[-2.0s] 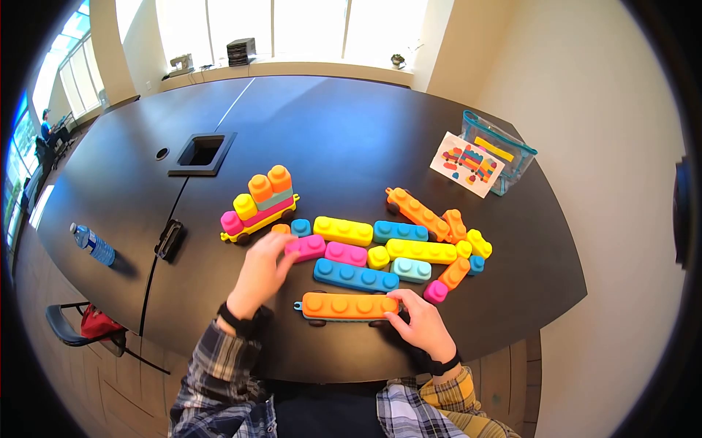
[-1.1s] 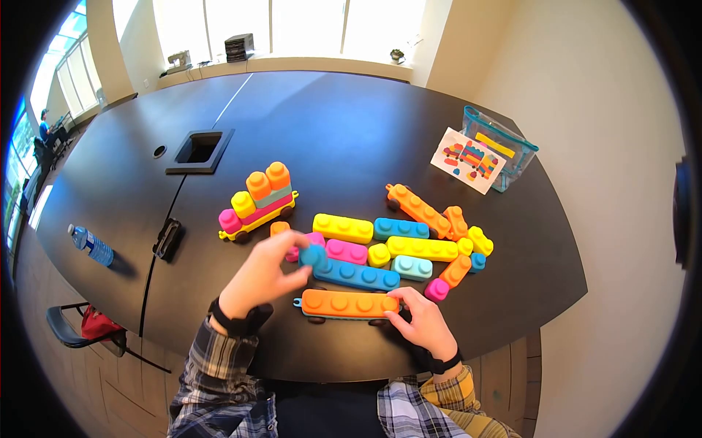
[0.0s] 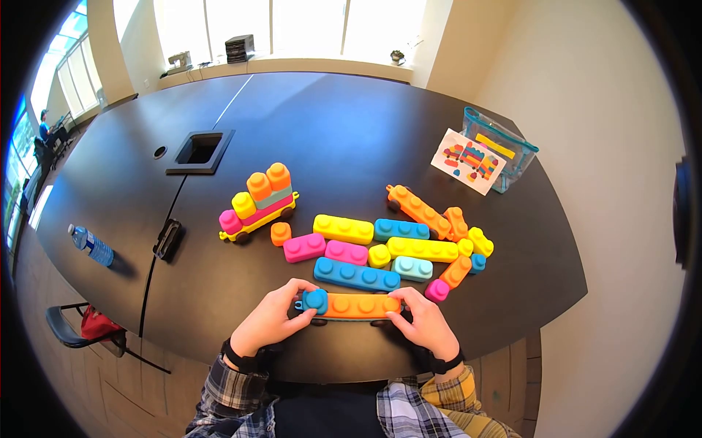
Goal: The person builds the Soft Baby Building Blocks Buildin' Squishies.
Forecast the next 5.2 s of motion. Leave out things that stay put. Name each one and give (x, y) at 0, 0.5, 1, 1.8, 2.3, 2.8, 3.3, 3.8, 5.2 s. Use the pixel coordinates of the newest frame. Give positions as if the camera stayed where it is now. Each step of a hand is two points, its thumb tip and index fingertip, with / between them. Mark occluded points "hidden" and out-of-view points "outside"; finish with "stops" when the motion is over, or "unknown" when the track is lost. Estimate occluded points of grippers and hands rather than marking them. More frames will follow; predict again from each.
yellow three-stud block: (343, 229) (343, 229) (343, 229) (367, 254) (366, 298) (361, 302) stops
right hand: (387, 311)/(393, 294) (387, 310)/(392, 295) (372, 236)/(375, 223) (398, 260)/(399, 240) (395, 304)/(395, 283) (375, 309)/(368, 287) (374, 310)/(367, 286) (386, 313)/(388, 287) (386, 312)/(389, 286)

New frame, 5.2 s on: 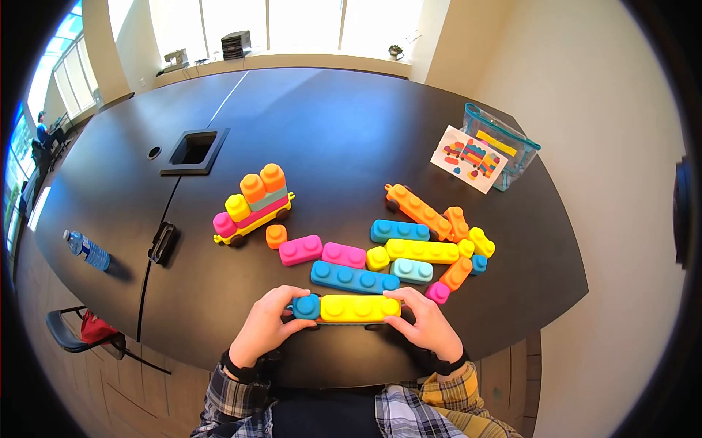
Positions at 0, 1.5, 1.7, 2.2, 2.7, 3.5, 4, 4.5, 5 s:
yellow three-stud block: (360, 309) (362, 308) (362, 307) (361, 307) (357, 308) (351, 306) (348, 318) stops
pink two-stud block: (301, 250) (318, 303) (318, 303) (318, 302) (312, 302) (308, 300) (308, 300) (308, 301) hidden
pink two-stud block: (344, 255) (344, 255) (344, 255) (344, 255) (344, 255) (359, 253) (367, 301) stops
right hand: (385, 317)/(387, 291) (380, 322)/(385, 291) (379, 321)/(385, 291) (379, 320)/(384, 291) (379, 293)/(378, 271) (382, 257)/(382, 240) (387, 305)/(384, 284) (365, 313)/(363, 287) (368, 312)/(365, 286)

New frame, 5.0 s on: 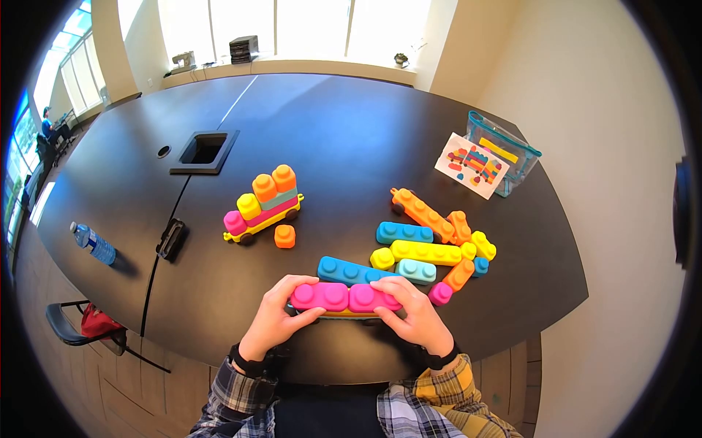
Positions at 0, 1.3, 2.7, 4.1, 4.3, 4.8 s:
long blue four-stud block: (359, 273) (381, 239) (357, 280) stops
small orange one-stud block: (285, 237) (285, 237) hidden (295, 239) (308, 264) (312, 274)
right hand: (375, 307)/(373, 282) (415, 257)/(418, 244) (397, 290)/(401, 267) stops

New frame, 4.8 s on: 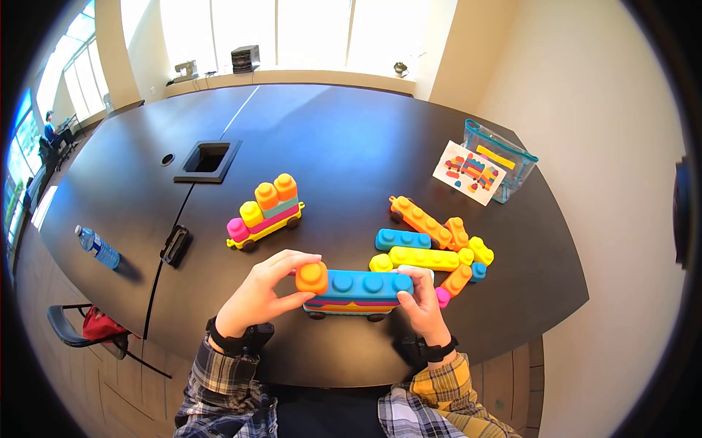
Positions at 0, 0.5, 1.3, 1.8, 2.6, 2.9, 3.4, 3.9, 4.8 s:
light blue wheeled wagon base: (347, 314) (345, 313) (354, 216) (349, 215) stops
long orange four-stud block: (348, 310) (346, 310) (355, 207) (350, 209) stops
yellow three-stud block: (355, 307) (355, 307) (366, 200) (358, 202) stops
pink two-stud block: (327, 302) (325, 303) (336, 182) (332, 190) stops
pink two-stud block: (376, 304) (376, 304) (382, 191) (372, 195) stops
long blue four-stud block: (355, 286) (353, 286) (362, 169) (353, 177) stops
small orange one-stud block: (311, 277) (312, 275) (327, 146) (322, 160) stops
orange wheeled wagon base: (421, 221) (421, 221) (421, 221) (421, 221) (421, 221) (421, 221) (428, 191) (349, 295) (349, 313)
left hand: (311, 293)/(320, 255) (311, 306)/(311, 270) (321, 186)/(318, 163) (318, 193)/(313, 168) (284, 208)/(287, 175) (287, 213)/(284, 183) (308, 285)/(305, 254) (319, 315)/(311, 268) (329, 324)/(327, 296)
right hand: (393, 292)/(398, 269) (383, 313)/(388, 284) (386, 212)/(392, 188) (376, 212)/(380, 192) (380, 214)/(381, 191) (408, 213)/(413, 188) (430, 208)/(438, 191) (365, 306)/(356, 278) (371, 324)/(374, 296)

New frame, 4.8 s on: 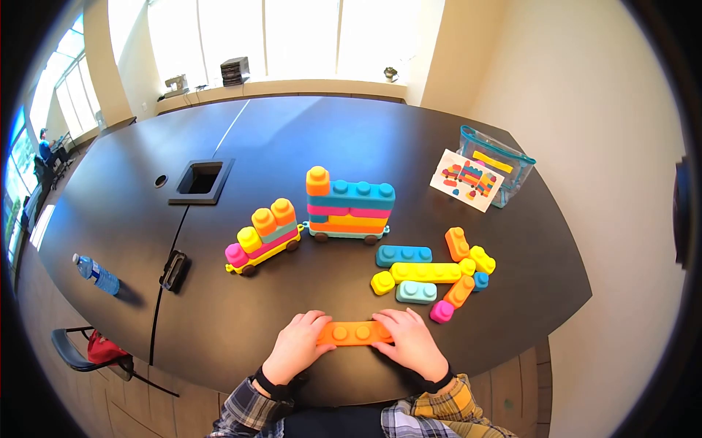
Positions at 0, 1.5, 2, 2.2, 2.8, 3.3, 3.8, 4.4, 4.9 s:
blue three-stud block: (404, 256) (421, 238) (352, 325) (349, 329) (347, 331) stops
small yellow one-stud block: (383, 283) (383, 283) (383, 283) (383, 283) (383, 283) (383, 283) (383, 283) (384, 280) (389, 329)
left hand: (333, 344)/(330, 316) (332, 350)/(329, 318) (327, 338)/(322, 301) (326, 338)/(323, 313) (325, 339)/(323, 319) stops
right hand: (376, 341)/(377, 313) (440, 243)/(446, 233) (380, 329)/(385, 314) (374, 332)/(380, 316) (371, 335)/(377, 320) (367, 334)/(373, 320) (393, 307)/(400, 291) (389, 279)/(390, 268) (395, 334)/(397, 318)

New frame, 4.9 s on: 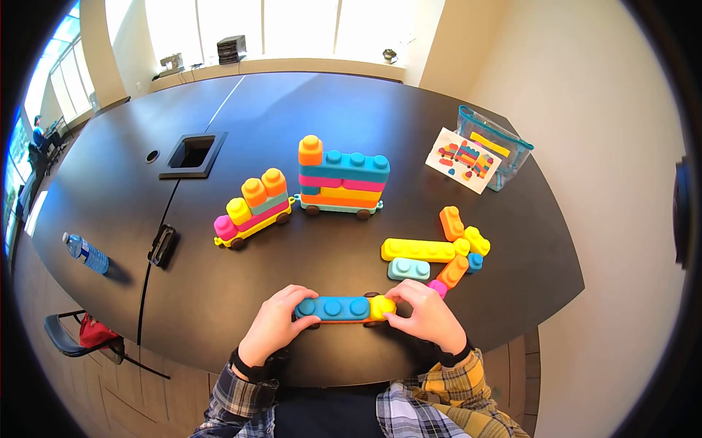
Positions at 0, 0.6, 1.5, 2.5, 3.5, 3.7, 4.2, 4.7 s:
orange wheeled wagon base: (346, 322) (344, 321) (345, 320) (345, 320) (325, 321) (324, 322) (343, 320) (345, 320)
blue three-stud block: (333, 309) (331, 308) (332, 307) (331, 307) (352, 312) (350, 312) (356, 307) (358, 308)
orange two-stud block: (453, 270) (453, 270) (453, 272) (436, 263) (317, 304) stops
right hand: (387, 313)/(390, 296) (378, 313)/(382, 296) (440, 269)/(446, 256) (444, 272)/(457, 256) (326, 310)/(329, 290) (325, 312)/(327, 289) (445, 228)/(455, 220) (453, 220)/(466, 219)

